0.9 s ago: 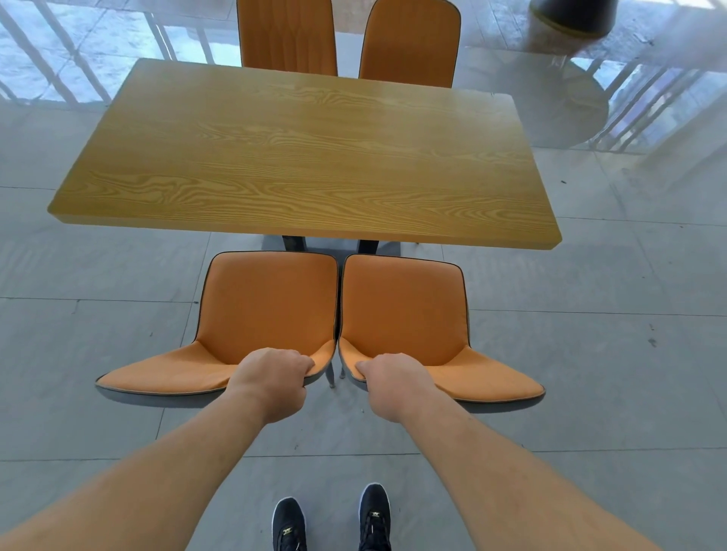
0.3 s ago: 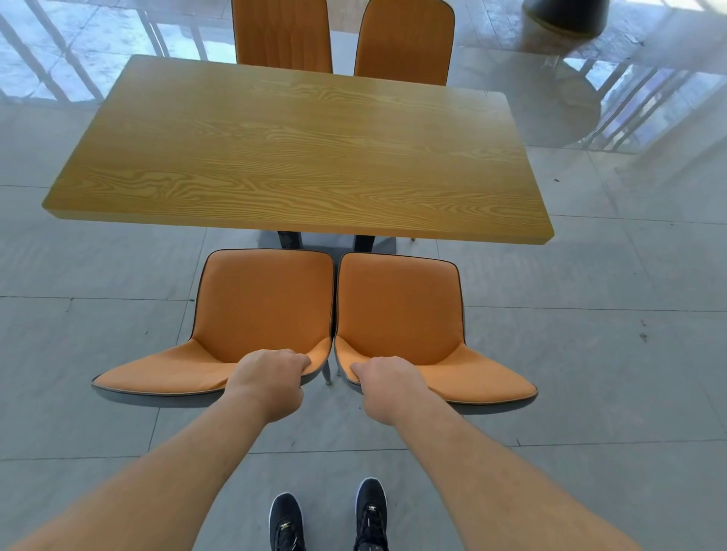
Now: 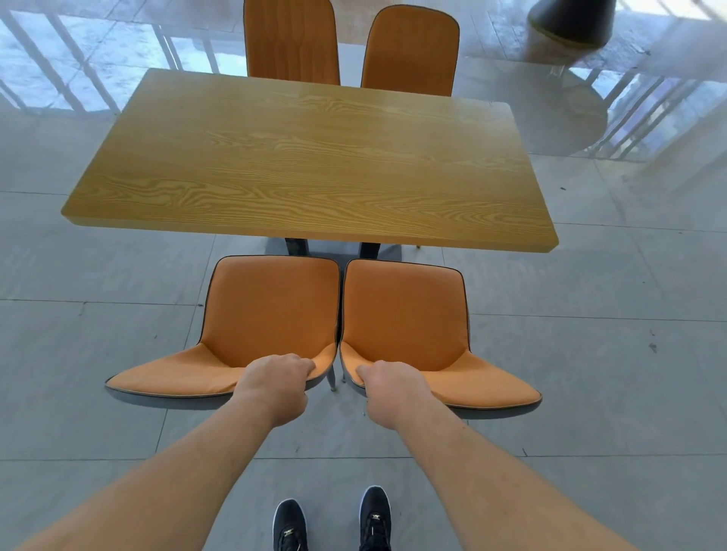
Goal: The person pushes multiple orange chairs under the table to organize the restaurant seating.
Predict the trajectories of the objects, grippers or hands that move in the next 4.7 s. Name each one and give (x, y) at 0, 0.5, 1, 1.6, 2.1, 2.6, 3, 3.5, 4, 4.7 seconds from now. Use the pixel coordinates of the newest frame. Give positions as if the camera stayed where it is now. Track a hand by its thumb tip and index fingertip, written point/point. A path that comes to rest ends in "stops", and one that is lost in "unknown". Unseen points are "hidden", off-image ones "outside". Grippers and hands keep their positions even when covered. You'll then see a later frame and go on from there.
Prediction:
left hand: (301, 383)/(310, 377) (173, 296)/(169, 278) outside outside outside outside outside outside outside outside
right hand: (379, 392)/(370, 387) (166, 296)/(217, 283) outside outside outside outside outside outside outside outside

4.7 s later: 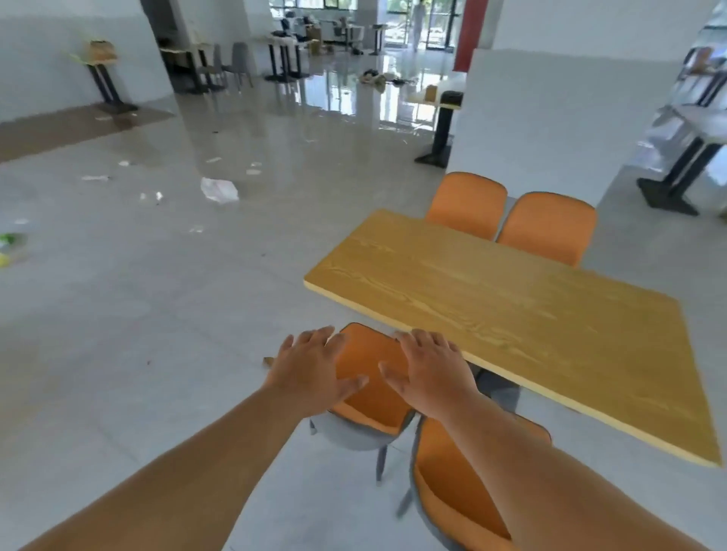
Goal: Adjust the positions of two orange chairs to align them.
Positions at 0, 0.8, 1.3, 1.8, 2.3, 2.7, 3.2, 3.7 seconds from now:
orange chair with grey back: (460, 489) (460, 489) (474, 471) (463, 455) (473, 446) (472, 453) stops
left hand: (367, 373)/(346, 330) (390, 447)/(384, 411) (357, 425)/(372, 419) (363, 427)/(365, 430) (376, 433)/(374, 436) (373, 437)/(373, 439) (371, 439)/(391, 434) (376, 439)/(395, 429)
right hand: (381, 360)/(399, 331) (421, 496)/(446, 479) (440, 532)/(437, 515) (418, 481)/(412, 478) (432, 472)/(429, 472) (427, 483)/(425, 482) (425, 488)/(418, 459) (423, 487)/(418, 458)

